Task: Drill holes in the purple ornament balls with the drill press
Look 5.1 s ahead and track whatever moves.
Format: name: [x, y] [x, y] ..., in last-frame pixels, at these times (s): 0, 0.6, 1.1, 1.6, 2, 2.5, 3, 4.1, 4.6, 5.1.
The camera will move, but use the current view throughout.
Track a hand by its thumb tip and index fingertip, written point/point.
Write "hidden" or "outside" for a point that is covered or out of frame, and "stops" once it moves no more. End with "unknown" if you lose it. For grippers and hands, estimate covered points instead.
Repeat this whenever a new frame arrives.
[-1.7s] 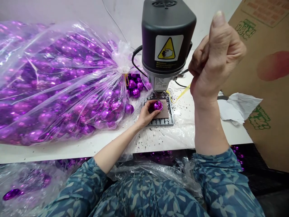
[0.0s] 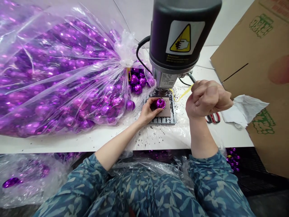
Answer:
drill press feed lever: [191, 77] [197, 66] [198, 64] [199, 65] [199, 65] [199, 66] [196, 73] [192, 79] [198, 67] [199, 64]
purple ornament ball: [160, 104] [155, 109] hidden hidden hidden hidden hidden hidden hidden hidden
purple ornament ball: hidden hidden hidden [145, 92] [155, 99] [160, 104] [160, 104] [160, 104] [156, 105] hidden
left hand: [163, 109]/[159, 99] [161, 115]/[157, 108] [144, 102]/[146, 101] [148, 90]/[147, 86] [157, 101]/[153, 94] [162, 110]/[159, 99] [162, 110]/[159, 99] [162, 110]/[159, 100] [160, 111]/[156, 102] [146, 105]/[149, 105]
right hand: [208, 87]/[201, 103] outside/[233, 39] unknown

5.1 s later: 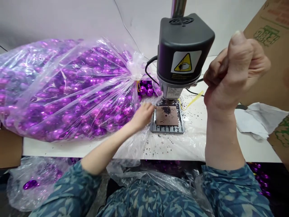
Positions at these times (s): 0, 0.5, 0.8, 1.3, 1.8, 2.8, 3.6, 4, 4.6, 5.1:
drill press feed lever: [200, 80] [202, 82] [201, 82] [202, 83] [202, 83] [203, 85] [202, 87] [199, 90] [196, 91] [199, 87]
purple ornament ball: hidden [147, 96] [158, 113] [154, 111] [158, 112] [165, 113] stops
left hand: [153, 114]/[157, 114] [150, 103]/[151, 95] [157, 111]/[156, 107] [152, 107]/[153, 104] [161, 115]/[157, 107] [168, 118]/[163, 108] [171, 118]/[164, 109] [171, 118]/[164, 109] [170, 118]/[164, 109] [168, 118]/[163, 110]
right hand: [261, 30]/[227, 73] [274, 30]/[229, 72] [266, 36]/[228, 72] [257, 39]/[225, 72] [272, 41]/[227, 72] [266, 46]/[228, 73] [269, 69]/[215, 65] [244, 77]/[211, 105] [215, 99]/[201, 113] [239, 56]/[210, 86]

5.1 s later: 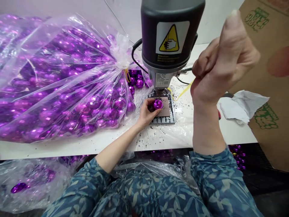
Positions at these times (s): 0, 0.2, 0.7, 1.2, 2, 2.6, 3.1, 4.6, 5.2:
purple ornament ball: [158, 104] [157, 133] hidden hidden hidden hidden hidden hidden hidden
purple ornament ball: hidden hidden hidden [144, 90] [156, 101] [161, 104] [160, 103] [162, 140] hidden
left hand: [160, 109]/[154, 101] [159, 138]/[159, 130] [136, 94]/[139, 91] [145, 92]/[145, 85] [157, 103]/[150, 97] [162, 110]/[156, 101] [162, 109]/[156, 100] [145, 102]/[148, 100] [149, 102]/[150, 94]
right hand: [233, 24]/[200, 69] [233, 6]/[203, 60] [242, 9]/[208, 64] [244, 8]/[208, 64] [250, 14]/[205, 62] unknown

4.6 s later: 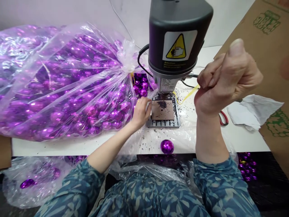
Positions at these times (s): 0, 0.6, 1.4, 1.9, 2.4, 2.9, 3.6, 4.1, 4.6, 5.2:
purple ornament ball: hidden [154, 101] [160, 106] [165, 106] [165, 108] [164, 108] [165, 107] [169, 128] [177, 163] hidden
purple ornament ball: hidden hidden hidden hidden hidden hidden hidden hidden [149, 92] [158, 103]
left hand: [149, 105]/[152, 103] [153, 105]/[154, 97] [158, 109]/[153, 102] [164, 111]/[160, 102] [166, 112]/[160, 103] [166, 112]/[160, 104] [166, 112]/[160, 104] [153, 108]/[153, 106] [150, 98]/[151, 90] [160, 105]/[159, 98]
right hand: [251, 39]/[210, 85] [256, 44]/[211, 85] [262, 47]/[209, 84] [265, 49]/[210, 84] [253, 51]/[208, 84] [221, 77]/[206, 101] [215, 83]/[201, 103] [244, 46]/[208, 87] [249, 46]/[210, 86] [242, 52]/[212, 89]

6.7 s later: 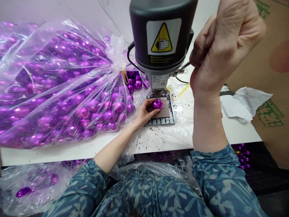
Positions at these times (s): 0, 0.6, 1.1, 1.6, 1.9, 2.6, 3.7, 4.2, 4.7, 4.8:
drill press feed lever: [186, 65] [183, 72] [183, 74] [184, 76] [184, 71] [185, 67] [186, 69] [186, 70] [184, 71] [184, 72]
purple ornament ball: [158, 104] [157, 105] [156, 104] [156, 105] [157, 104] [159, 127] hidden hidden hidden hidden
purple ornament ball: hidden hidden hidden hidden hidden hidden [151, 98] [158, 103] stops
left hand: [160, 110]/[156, 100] [160, 110]/[156, 100] [161, 110]/[156, 100] [160, 110]/[156, 100] [160, 110]/[156, 101] [137, 89]/[140, 87] [152, 96]/[150, 93] [160, 107]/[156, 98] [161, 111]/[156, 100] [161, 111]/[156, 100]

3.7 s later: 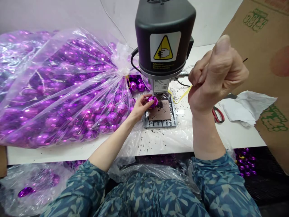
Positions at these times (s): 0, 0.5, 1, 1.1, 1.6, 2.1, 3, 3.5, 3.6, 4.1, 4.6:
purple ornament ball: [153, 101] [159, 106] [159, 107] [158, 107] [158, 107] [158, 106] [155, 161] hidden hidden hidden hidden
purple ornament ball: hidden hidden hidden hidden hidden hidden hidden [149, 102] [152, 107] [156, 108] [153, 108]
left hand: [154, 99]/[152, 95] [161, 110]/[157, 101] [162, 113]/[158, 103] [162, 113]/[158, 103] [162, 113]/[157, 103] [162, 113]/[157, 103] [143, 88]/[146, 85] [151, 104]/[148, 95] [152, 108]/[151, 101] [157, 109]/[156, 102] [153, 107]/[153, 102]
right hand: [235, 38]/[205, 83] [237, 44]/[202, 80] [228, 55]/[205, 90] [223, 61]/[207, 93] [201, 87]/[195, 102] [205, 83]/[195, 102] [226, 27]/[203, 80] [243, 28]/[203, 76] [251, 29]/[204, 76] [249, 33]/[201, 72] [251, 33]/[203, 73]

